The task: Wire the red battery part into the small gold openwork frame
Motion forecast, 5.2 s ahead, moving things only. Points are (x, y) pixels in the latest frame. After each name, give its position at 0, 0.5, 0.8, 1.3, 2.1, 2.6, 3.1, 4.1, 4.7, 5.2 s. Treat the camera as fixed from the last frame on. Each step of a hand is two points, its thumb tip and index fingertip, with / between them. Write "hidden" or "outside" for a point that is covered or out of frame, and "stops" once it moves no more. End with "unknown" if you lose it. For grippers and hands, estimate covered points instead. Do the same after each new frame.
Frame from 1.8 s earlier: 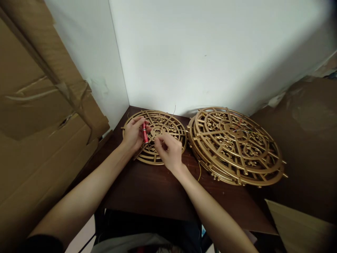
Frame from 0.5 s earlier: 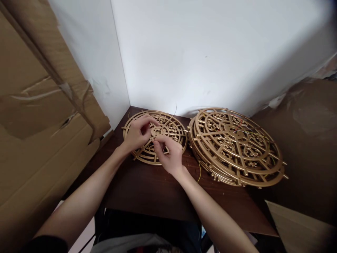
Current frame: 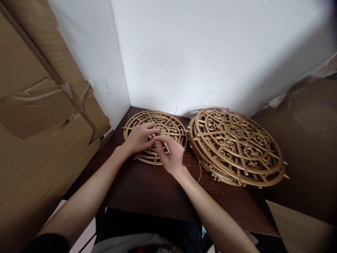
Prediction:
red cylindrical battery part with thin wire: hidden hidden hidden (133, 122) (136, 131) (137, 134) (143, 140) (147, 131) (146, 129) (146, 133)
left hand: (155, 137)/(160, 138) (152, 125)/(155, 125) (152, 124)/(154, 126) (147, 117)/(148, 120) (144, 122)/(139, 110) (147, 122)/(140, 111) (161, 128)/(160, 128) (162, 130)/(159, 128) (160, 128)/(158, 122) (161, 129)/(160, 123)
right hand: (158, 143)/(153, 141) (165, 141)/(159, 138) (160, 142)/(154, 136) (163, 139)/(154, 131) (164, 132)/(162, 133) (168, 128)/(170, 124) (162, 131)/(161, 132) (161, 131)/(161, 134) (164, 129)/(157, 135) (165, 128)/(157, 138)

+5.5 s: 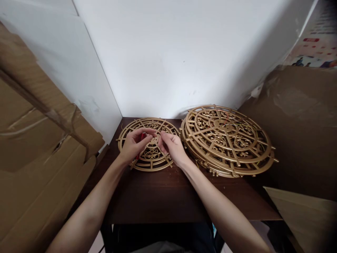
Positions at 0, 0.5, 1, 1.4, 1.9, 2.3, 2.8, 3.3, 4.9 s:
red cylindrical battery part with thin wire: (142, 140) hidden hidden hidden hidden (144, 141) (142, 141) (141, 137) (132, 136)
left hand: (154, 137)/(155, 132) (156, 144)/(157, 149) (153, 138)/(153, 139) (155, 140)/(156, 141) (156, 141)/(158, 142) (154, 138)/(158, 135) (156, 138)/(155, 136) (152, 134)/(151, 134) (146, 132)/(145, 131)
right hand: (161, 131)/(158, 146) (160, 138)/(160, 155) (162, 137)/(160, 128) (156, 140)/(153, 138) (156, 139)/(155, 138) (158, 137)/(157, 138) (155, 142)/(156, 146) (157, 140)/(155, 139) (161, 143)/(148, 137)

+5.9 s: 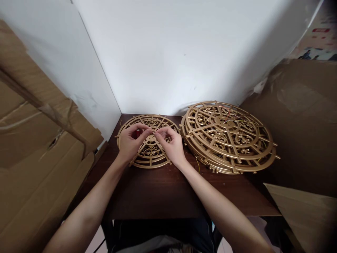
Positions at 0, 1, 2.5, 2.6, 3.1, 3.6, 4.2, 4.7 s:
red cylindrical battery part with thin wire: (137, 134) (142, 137) (147, 132) (147, 131) (149, 133) (150, 135) (147, 141) (146, 141)
left hand: (152, 130)/(150, 131) (156, 134)/(154, 135) (155, 134)/(152, 130) (156, 134)/(153, 129) (156, 135)/(156, 127) (156, 136)/(156, 128) (156, 136)/(155, 130) (155, 133)/(152, 129)

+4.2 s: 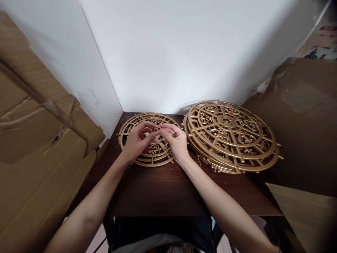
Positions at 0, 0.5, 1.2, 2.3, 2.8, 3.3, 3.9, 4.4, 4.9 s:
red cylindrical battery part with thin wire: (149, 140) (148, 140) (142, 137) (142, 137) (142, 141) (141, 141) (145, 143) (135, 128) hidden
left hand: (159, 134)/(157, 129) (157, 132)/(154, 128) (147, 123)/(143, 121) (144, 123)/(140, 123) (147, 125)/(144, 125) unknown
right hand: (160, 130)/(161, 127) (157, 134)/(154, 133) (155, 136)/(153, 137) (144, 150)/(147, 152) (143, 153)/(144, 155) (144, 151)/(147, 155) (160, 131)/(157, 132) (165, 130)/(165, 122) (159, 143)/(157, 142)

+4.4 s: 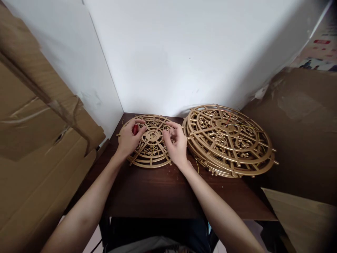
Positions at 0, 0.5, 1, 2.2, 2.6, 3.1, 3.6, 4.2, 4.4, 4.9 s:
red cylindrical battery part with thin wire: (135, 130) hidden hidden (141, 134) (137, 133) (134, 141) (137, 133) (143, 138) (141, 135) (136, 132)
left hand: (146, 128)/(145, 125) (151, 138)/(152, 135) (152, 138)/(151, 139) (150, 134)/(149, 136) (148, 132)/(147, 133) (141, 126)/(139, 123) (149, 132)/(150, 132) (152, 137)/(154, 138) (150, 133)/(150, 134) (147, 130)/(147, 130)
right hand: (165, 133)/(165, 125) (158, 146)/(157, 144) (158, 146)/(154, 145) (156, 147)/(149, 135) (157, 145)/(152, 131) (160, 139)/(154, 134) (159, 139)/(154, 133) (156, 138)/(152, 135) (164, 134)/(160, 129) (140, 163)/(133, 167)

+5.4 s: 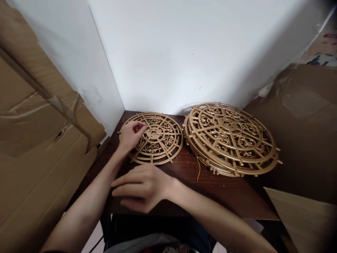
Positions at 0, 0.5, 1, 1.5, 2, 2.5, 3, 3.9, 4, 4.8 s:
red cylindrical battery part with thin wire: (135, 129) (135, 129) (141, 132) (140, 132) (141, 131) (147, 131) (148, 130) hidden hidden hidden
left hand: (146, 127)/(146, 127) (145, 127)/(145, 128) (151, 130)/(151, 132) (151, 129)/(149, 132) (151, 129)/(150, 131) (151, 131)/(151, 130) (153, 133)/(155, 129) (153, 131)/(150, 130) (153, 132)/(150, 131) (152, 133)/(149, 128)
right hand: (118, 205)/(113, 200) (138, 157)/(133, 156) (150, 133)/(148, 131) (151, 132)/(151, 132) stops

